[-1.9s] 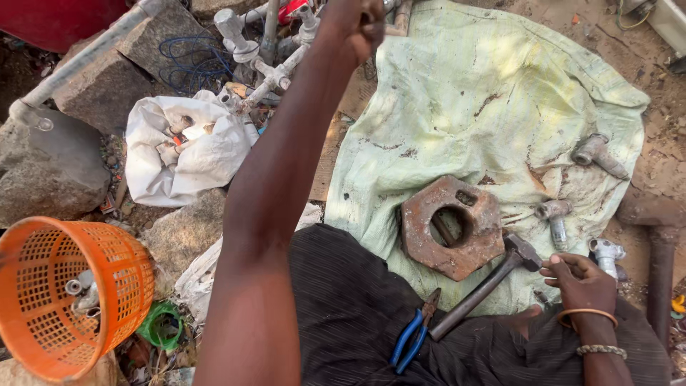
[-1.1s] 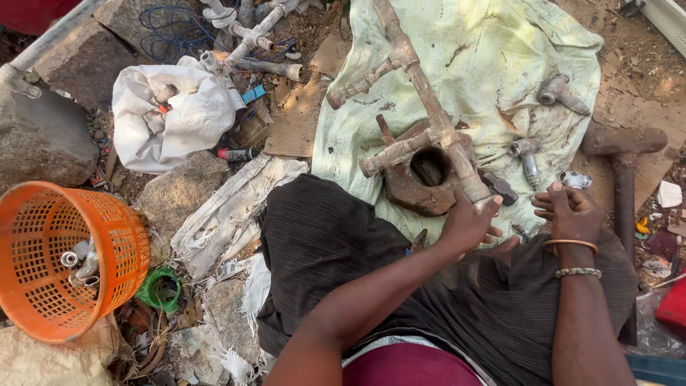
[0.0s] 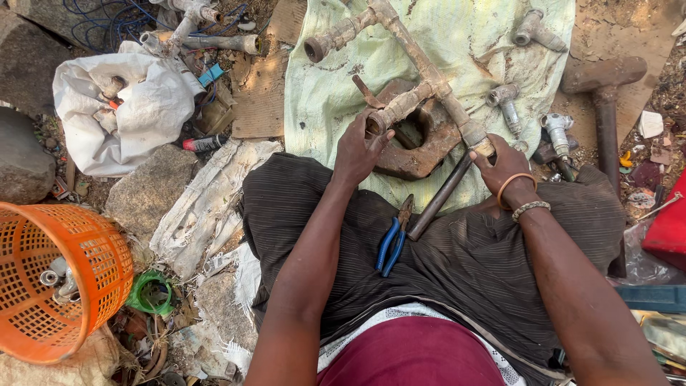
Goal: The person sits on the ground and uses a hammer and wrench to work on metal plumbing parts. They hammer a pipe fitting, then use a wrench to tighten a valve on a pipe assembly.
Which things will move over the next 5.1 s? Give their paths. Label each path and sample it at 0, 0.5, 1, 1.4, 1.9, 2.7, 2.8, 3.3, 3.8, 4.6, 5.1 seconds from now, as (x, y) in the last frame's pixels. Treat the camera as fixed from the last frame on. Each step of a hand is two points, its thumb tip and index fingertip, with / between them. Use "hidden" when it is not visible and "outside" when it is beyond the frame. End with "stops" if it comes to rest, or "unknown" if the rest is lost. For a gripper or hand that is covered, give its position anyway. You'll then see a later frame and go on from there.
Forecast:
crusty branched pipe assembly with red valve handle: (384, 13) (361, 58) (359, 66) (357, 65) (356, 60) (358, 57) (356, 60) (357, 57) (354, 58) (346, 67) (347, 64)
shiny silver tap fitting: (557, 133) (557, 133) (557, 133) (557, 133) (557, 133) (557, 133) (557, 133) (559, 116) (558, 120) (478, 106) (541, 90)
left hand: (394, 134)/(375, 108) (443, 124)/(426, 107) (369, 114)/(367, 108) (384, 125)/(377, 116) (410, 141)/(398, 120) (413, 141)/(404, 119) (412, 142)/(403, 120) (412, 143)/(404, 121) (410, 142)/(400, 119) (409, 145)/(397, 122) (408, 147)/(396, 125)
right hand: (469, 157)/(490, 135) (453, 204)/(458, 197) (441, 216)/(459, 193) (430, 218)/(449, 209) (456, 161)/(479, 166) (552, 136)/(583, 134) (547, 136)/(576, 130) (535, 126)/(567, 117) (572, 116)/(575, 119) (478, 113)/(486, 109) (501, 110)/(515, 109)

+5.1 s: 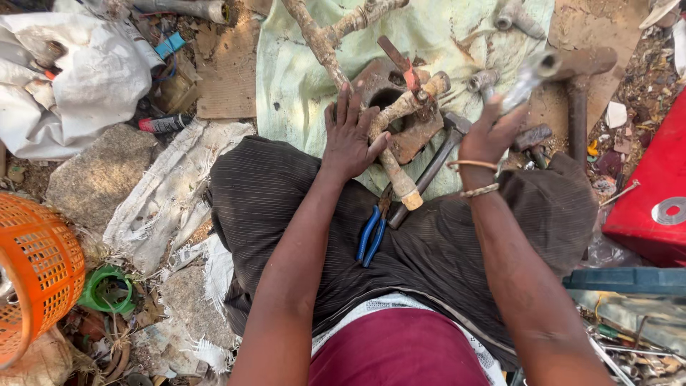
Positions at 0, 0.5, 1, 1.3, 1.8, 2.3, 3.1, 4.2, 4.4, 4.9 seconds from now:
shiny silver tap fitting: (525, 84) (468, 100) (493, 94) (487, 100) (480, 97) (462, 110) (459, 118) (466, 130) (453, 118) (453, 126)
left hand: (388, 137)/(375, 112) (387, 136)/(374, 113) (386, 136)/(374, 111) (386, 136)/(373, 111) (386, 135)/(374, 110) (386, 134)/(374, 108) (389, 128)/(373, 106) (410, 117)/(399, 94) stops
right hand: (485, 103)/(496, 100) (463, 114)/(476, 107) (479, 125)/(477, 108) (459, 118)/(476, 94) (453, 96)/(469, 80) (443, 109)/(458, 94) (441, 119)/(453, 107) (445, 132)/(458, 117) (445, 122)/(458, 106) (439, 125)/(452, 107)

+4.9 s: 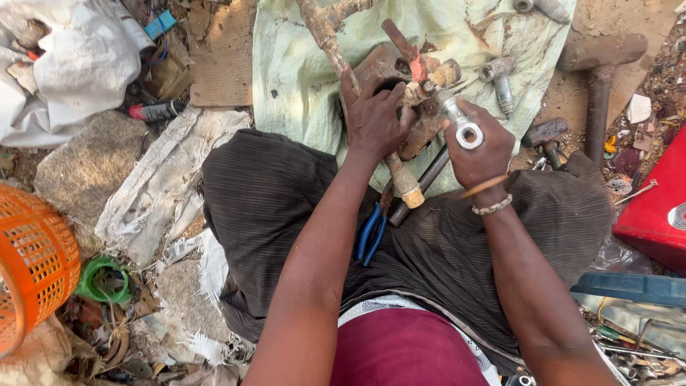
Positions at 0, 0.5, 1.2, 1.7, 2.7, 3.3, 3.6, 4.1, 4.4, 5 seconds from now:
shiny silver tap fitting: (460, 123) (451, 125) (469, 134) (453, 125) (466, 128) (471, 127) (470, 128) (457, 105) (447, 113) (458, 126)
right hand: (444, 125)/(459, 105) (448, 123)/(468, 103) (453, 118)/(469, 98) (441, 124)/(460, 101) (443, 120)/(472, 97) (446, 118)/(472, 95) (448, 123)/(468, 102) (442, 118)/(452, 96) (437, 118)/(447, 94) (449, 127)/(458, 113)

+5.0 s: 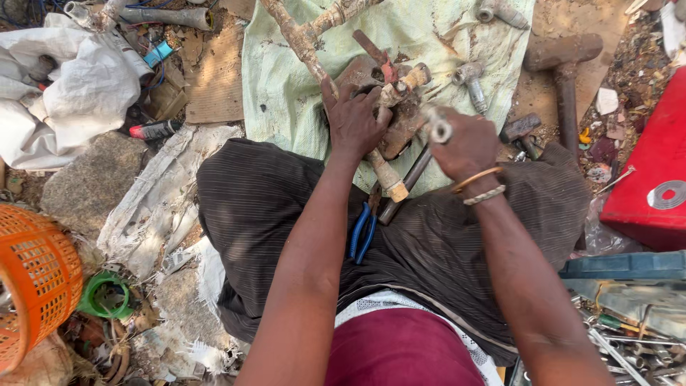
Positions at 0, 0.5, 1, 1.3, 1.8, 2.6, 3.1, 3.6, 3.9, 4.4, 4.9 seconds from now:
crusty branched pipe assembly with red valve handle: (303, 39) (312, 41) (328, 35) (321, 51) (321, 51) (321, 51) (321, 51) (321, 51) (321, 51) (321, 51) (302, 37)
shiny silver tap fitting: (437, 125) (494, 120) (516, 133) (516, 133) (516, 133) (516, 133) (516, 133) (516, 133) (516, 133) hidden hidden
green multi-way socket wrench: hidden hidden hidden hidden hidden hidden hidden hidden (591, 88) (488, 107) (461, 75)
left hand: (388, 107)/(375, 88) (390, 113)/(376, 89) (378, 131)/(366, 116) (395, 249)/(376, 242) (394, 237)/(385, 230) (391, 233)/(379, 234) (391, 230)/(378, 232) (395, 227)/(385, 225) (424, 177)/(418, 174) (431, 118)/(432, 103) (381, 113)/(372, 86)
right hand: (429, 127)/(436, 114) (463, 138)/(488, 121) (590, 207)/(602, 201) (613, 188)/(614, 183) (531, 187)/(530, 186) (530, 186)/(532, 180) (568, 185)/(566, 173) outside (547, 114)/(553, 104) (459, 134)/(465, 109) (442, 77)/(461, 74)

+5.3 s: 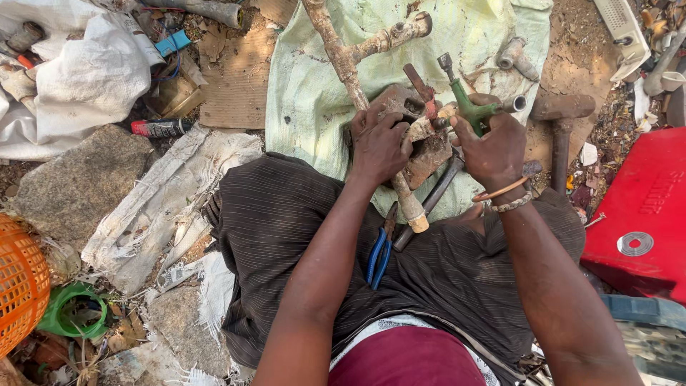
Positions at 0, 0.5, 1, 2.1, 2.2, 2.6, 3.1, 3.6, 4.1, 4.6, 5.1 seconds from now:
crusty branched pipe assembly with red valve handle: (344, 59) (345, 62) (346, 65) (352, 62) (346, 57) (344, 58) (343, 55) (343, 54) (345, 51) (357, 57) (364, 74)
green multi-way socket wrench: (473, 110) (471, 111) (478, 109) (498, 130) (505, 116) (463, 122) (457, 118) (463, 111) (462, 119) (478, 108) (488, 186)
left hand: (406, 143)/(405, 131) (408, 146)/(402, 132) (405, 149)/(401, 131) (432, 141)/(429, 119) (416, 143)/(411, 109) (414, 147)/(414, 114) (414, 145)/(419, 118) (410, 143)/(419, 116) (413, 141)/(416, 116) (430, 137)/(423, 116) (432, 125)/(436, 108)
right hand: (455, 121)/(470, 105) (453, 118)/(464, 106) (460, 111)/(454, 112) (475, 126)/(486, 132) (480, 116)/(483, 123) (448, 122)/(461, 113) (444, 120)/(456, 122) (452, 116)/(457, 123) (444, 120)/(456, 130) (459, 115)/(463, 128) (477, 184)/(475, 180)

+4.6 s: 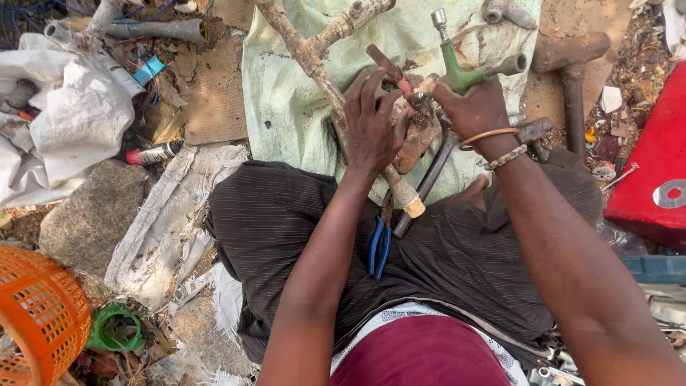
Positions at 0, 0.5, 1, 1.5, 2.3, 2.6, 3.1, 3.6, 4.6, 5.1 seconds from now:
crusty branched pipe assembly with red valve handle: (311, 51) (322, 65) (323, 65) (319, 60) (309, 51) (319, 54) (328, 54) (321, 50) (323, 59) (323, 79)
green multi-way socket wrench: (459, 78) (491, 157) (496, 147) (501, 141) (424, 90) (483, 149) (465, 145) stops
steel ring spanner: hidden hidden hidden hidden hidden hidden hidden hidden (638, 379) outside
left hand: (412, 118)/(400, 97) (414, 104)/(415, 85) (404, 102)/(400, 95) (401, 90)/(387, 93) (400, 88)/(391, 102) (403, 86)/(393, 93) (402, 76)/(393, 76) (384, 86)/(354, 85) (379, 95)/(347, 76) (374, 105)/(348, 79)
right hand: (437, 91)/(445, 103) (476, 158)/(474, 154) (491, 145)/(486, 135) (486, 133)/(481, 129) (418, 95)/(430, 101) (468, 149)/(465, 142) (504, 270)/(494, 252) (618, 379)/(633, 377) (612, 363)/(640, 372) (646, 380)/(641, 377)

